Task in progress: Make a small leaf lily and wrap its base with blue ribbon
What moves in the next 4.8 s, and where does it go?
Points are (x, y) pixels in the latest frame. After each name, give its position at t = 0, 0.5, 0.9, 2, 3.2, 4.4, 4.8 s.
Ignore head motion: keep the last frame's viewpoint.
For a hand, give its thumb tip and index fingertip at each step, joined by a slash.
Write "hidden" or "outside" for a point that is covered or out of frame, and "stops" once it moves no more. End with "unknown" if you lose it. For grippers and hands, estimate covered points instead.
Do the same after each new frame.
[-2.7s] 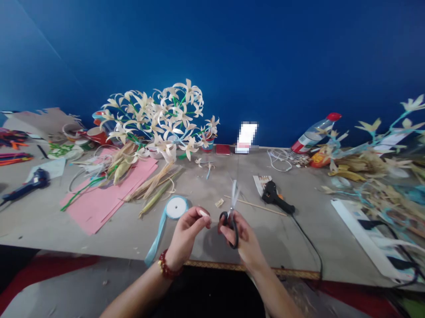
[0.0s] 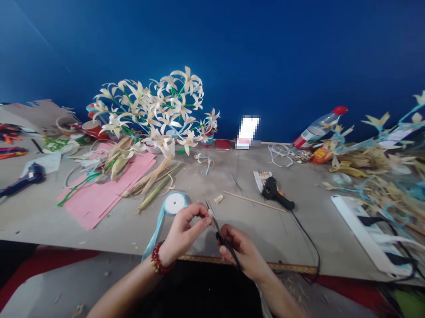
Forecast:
black-handled scissors: (220, 236) (220, 235) (221, 235) (241, 210) (225, 237) (229, 241) (229, 241)
right hand: (218, 248)/(223, 244) (217, 246)/(224, 244) (220, 243)/(225, 245) (220, 219)/(227, 213) (221, 252)/(227, 246) (224, 256)/(234, 249) (222, 256)/(235, 249)

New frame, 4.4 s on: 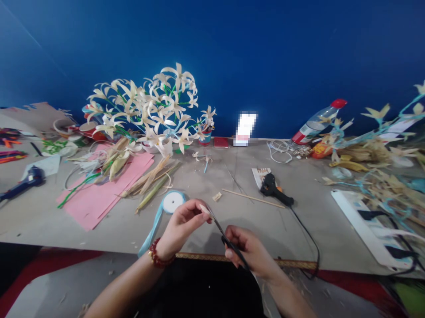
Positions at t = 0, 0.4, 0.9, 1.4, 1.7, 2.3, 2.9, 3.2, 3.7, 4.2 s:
black-handled scissors: (225, 238) (226, 239) (226, 239) (226, 236) (226, 237) (235, 226) (239, 213) (238, 216) (237, 216) (234, 216)
small corn husk petal: (205, 209) (207, 209) (206, 210) (207, 211) (207, 210) (205, 211) (203, 214) (201, 219) (199, 229) (210, 235)
left hand: (209, 214)/(207, 216) (210, 214)/(207, 216) (210, 215)/(208, 218) (211, 217)/(207, 221) (211, 217)/(207, 221) (209, 215)/(206, 219) (207, 217)/(205, 217) (206, 223)/(203, 223) (204, 232)/(200, 234) (213, 239)/(209, 239)
right hand: (221, 253)/(231, 246) (220, 253)/(232, 247) (220, 253)/(233, 246) (220, 253)/(233, 245) (219, 250)/(233, 245) (228, 233)/(239, 233) (239, 222)/(246, 219) (241, 225)/(248, 220) (242, 222)/(249, 220) (227, 247)/(217, 242)

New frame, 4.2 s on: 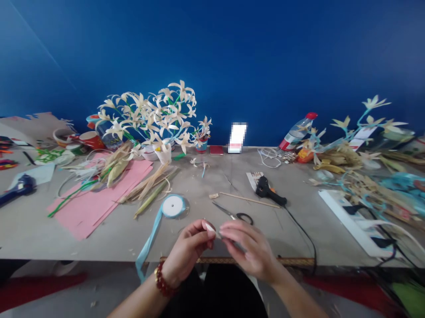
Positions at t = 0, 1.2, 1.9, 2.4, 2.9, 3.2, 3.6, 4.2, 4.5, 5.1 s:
small corn husk petal: (212, 230) (219, 227) (220, 224) (225, 224) (226, 223) (225, 226) (224, 223) (223, 224) (220, 221) (219, 223)
left hand: (215, 233)/(212, 234) (213, 227)/(216, 230) (214, 226)/(220, 227) (209, 224)/(217, 221) (208, 223)/(215, 220) (212, 223)/(218, 228) (217, 224)/(223, 226) (215, 224)/(220, 228) stops
right hand: (229, 241)/(219, 235) (223, 228)/(222, 232) (224, 228)/(224, 231) (228, 225)/(228, 227) (230, 226)/(228, 227) (231, 226)/(229, 227) (229, 225)/(227, 225) (233, 219)/(231, 222) (227, 222)/(224, 221) (226, 222)/(224, 227)

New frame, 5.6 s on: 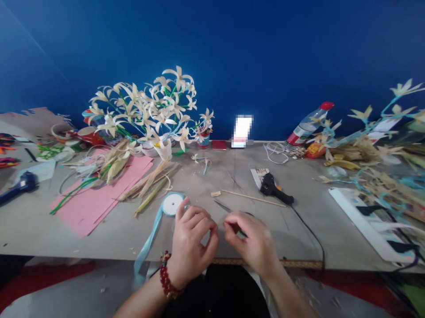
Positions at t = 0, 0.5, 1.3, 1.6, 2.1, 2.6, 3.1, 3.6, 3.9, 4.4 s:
small corn husk petal: (221, 226) (219, 228) (223, 231) (222, 231) (218, 229) (220, 179) (211, 175) stops
left hand: (212, 227)/(217, 233) (212, 224)/(221, 228) (216, 227)/(215, 234) (215, 225)/(213, 234) (214, 223)/(211, 228) (204, 231)/(201, 239) (203, 237)/(202, 242) (206, 228)/(209, 223) (220, 224)/(216, 234) (190, 214)/(193, 214)
right hand: (230, 222)/(228, 227) (224, 229)/(222, 223) (238, 230)/(230, 222) (229, 226)/(230, 225) (225, 227)/(226, 228) (223, 178)/(222, 179) (220, 176)/(215, 176) (212, 223)/(210, 227) (223, 228)/(230, 237) (231, 231)/(235, 239)

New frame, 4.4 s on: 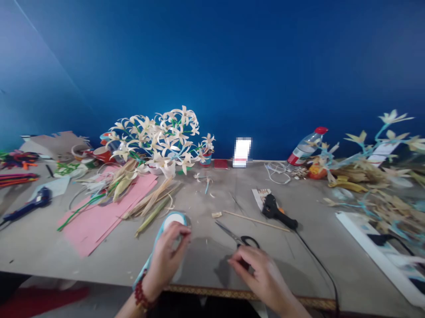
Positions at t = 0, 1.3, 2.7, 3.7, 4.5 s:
narrow tan corn husk strip: hidden hidden (205, 251) (207, 243) (163, 234)
left hand: (190, 236)/(193, 236) (175, 207)/(175, 208) (190, 237)/(199, 246) (209, 262)/(207, 273) (155, 246)/(157, 260)
right hand: (231, 258)/(236, 267) (254, 254)/(249, 247) (225, 252)/(213, 253) (212, 254)/(212, 259) (217, 247)/(219, 258)

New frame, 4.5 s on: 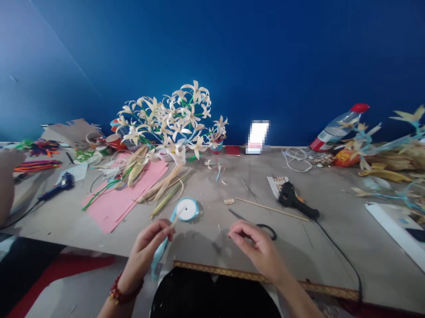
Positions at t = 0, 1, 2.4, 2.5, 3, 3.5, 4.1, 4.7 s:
black-handled scissors: (254, 227) (254, 227) (254, 227) (254, 227) (257, 231) (252, 259) (245, 259) (243, 255)
narrow tan corn husk strip: (177, 218) hidden (156, 224) stops
pale corn husk strip: hidden hidden (236, 225) (228, 228) (221, 220) (219, 217) (220, 216) (222, 217)
left hand: (170, 228)/(172, 241) (177, 177)/(181, 176) (232, 244)/(231, 248) (230, 238)/(228, 241) (226, 230)/(222, 233) (221, 218)/(219, 223) (221, 217)/(220, 219) (225, 218)/(223, 220)
right hand: (231, 233)/(234, 243) (251, 236)/(252, 245) (236, 236)/(234, 238) (247, 232)/(242, 232) (267, 243)/(265, 238) (254, 270)/(246, 263) (249, 276)/(239, 264) (245, 269)/(242, 264)

